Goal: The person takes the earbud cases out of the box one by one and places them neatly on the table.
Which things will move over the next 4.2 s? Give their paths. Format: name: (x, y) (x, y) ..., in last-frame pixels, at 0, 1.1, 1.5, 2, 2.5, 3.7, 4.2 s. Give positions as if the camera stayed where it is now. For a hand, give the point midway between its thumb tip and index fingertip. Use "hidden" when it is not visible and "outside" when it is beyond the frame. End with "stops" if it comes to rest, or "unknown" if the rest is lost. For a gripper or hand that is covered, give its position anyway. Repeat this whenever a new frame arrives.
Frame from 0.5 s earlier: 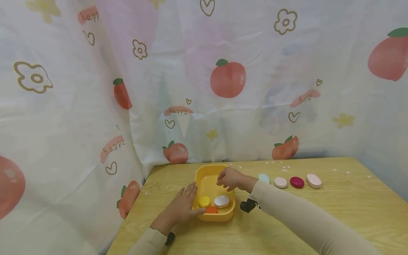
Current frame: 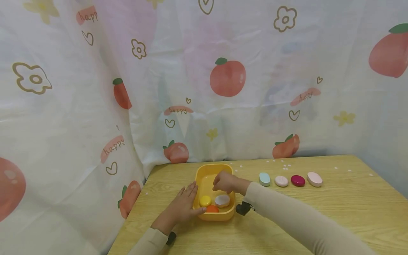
white earbud case: (222, 200) (216, 201) (214, 201) (214, 198) (214, 194) (214, 189) (217, 188)
right hand: (220, 187) (225, 201) (225, 202) (224, 199) (218, 195) (219, 189) (222, 187)

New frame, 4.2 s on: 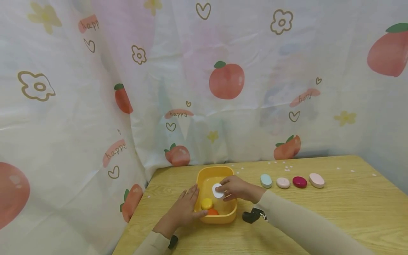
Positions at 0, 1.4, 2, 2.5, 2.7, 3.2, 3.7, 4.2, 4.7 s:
white earbud case: (218, 190) (242, 188) (254, 191) (262, 194) (264, 198) (269, 202) (271, 203) stops
right hand: (223, 189) (247, 186) (260, 190) (267, 192) (270, 196) (275, 199) (278, 199) stops

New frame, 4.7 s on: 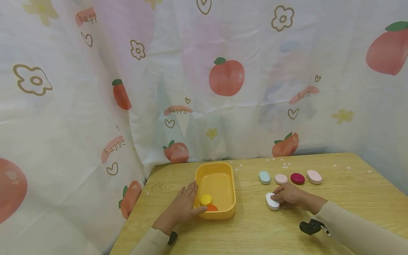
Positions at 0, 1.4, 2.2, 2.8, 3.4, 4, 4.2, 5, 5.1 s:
right hand: (278, 197) (262, 182) (237, 180) (226, 181) (219, 184) (217, 188) (216, 191) (212, 194) (211, 195)

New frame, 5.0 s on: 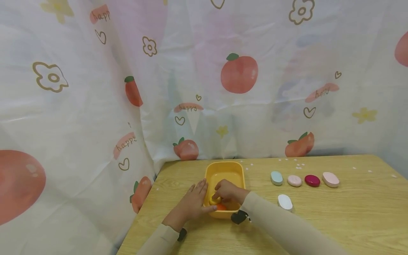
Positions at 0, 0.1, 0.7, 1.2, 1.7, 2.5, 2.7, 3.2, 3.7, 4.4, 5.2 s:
yellow earbud case: (215, 200) (215, 199) (214, 198) (216, 198) (218, 196) (222, 195) (223, 194) (229, 192) (238, 190) (254, 187) (272, 190)
right hand: (221, 193) (221, 194) (221, 198) (221, 197) (222, 195) (226, 194) (228, 193) (233, 191) (242, 190) (258, 185) (277, 188)

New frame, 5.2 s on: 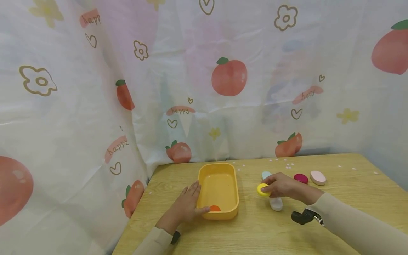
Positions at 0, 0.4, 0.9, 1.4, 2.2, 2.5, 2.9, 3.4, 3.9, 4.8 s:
yellow earbud case: (263, 189) (271, 193) (277, 195) (285, 197) (291, 201) (292, 201) (293, 203) stops
right hand: (267, 187) (276, 191) (282, 192) (289, 194) (297, 197) stops

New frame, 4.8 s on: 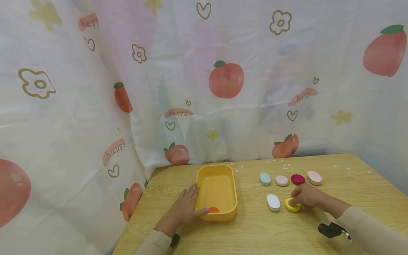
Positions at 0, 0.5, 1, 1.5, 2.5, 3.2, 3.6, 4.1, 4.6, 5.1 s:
right hand: (296, 199) (285, 188) (268, 187) (254, 185) (232, 184) (224, 195) (222, 198) (220, 204) (218, 209) (216, 209)

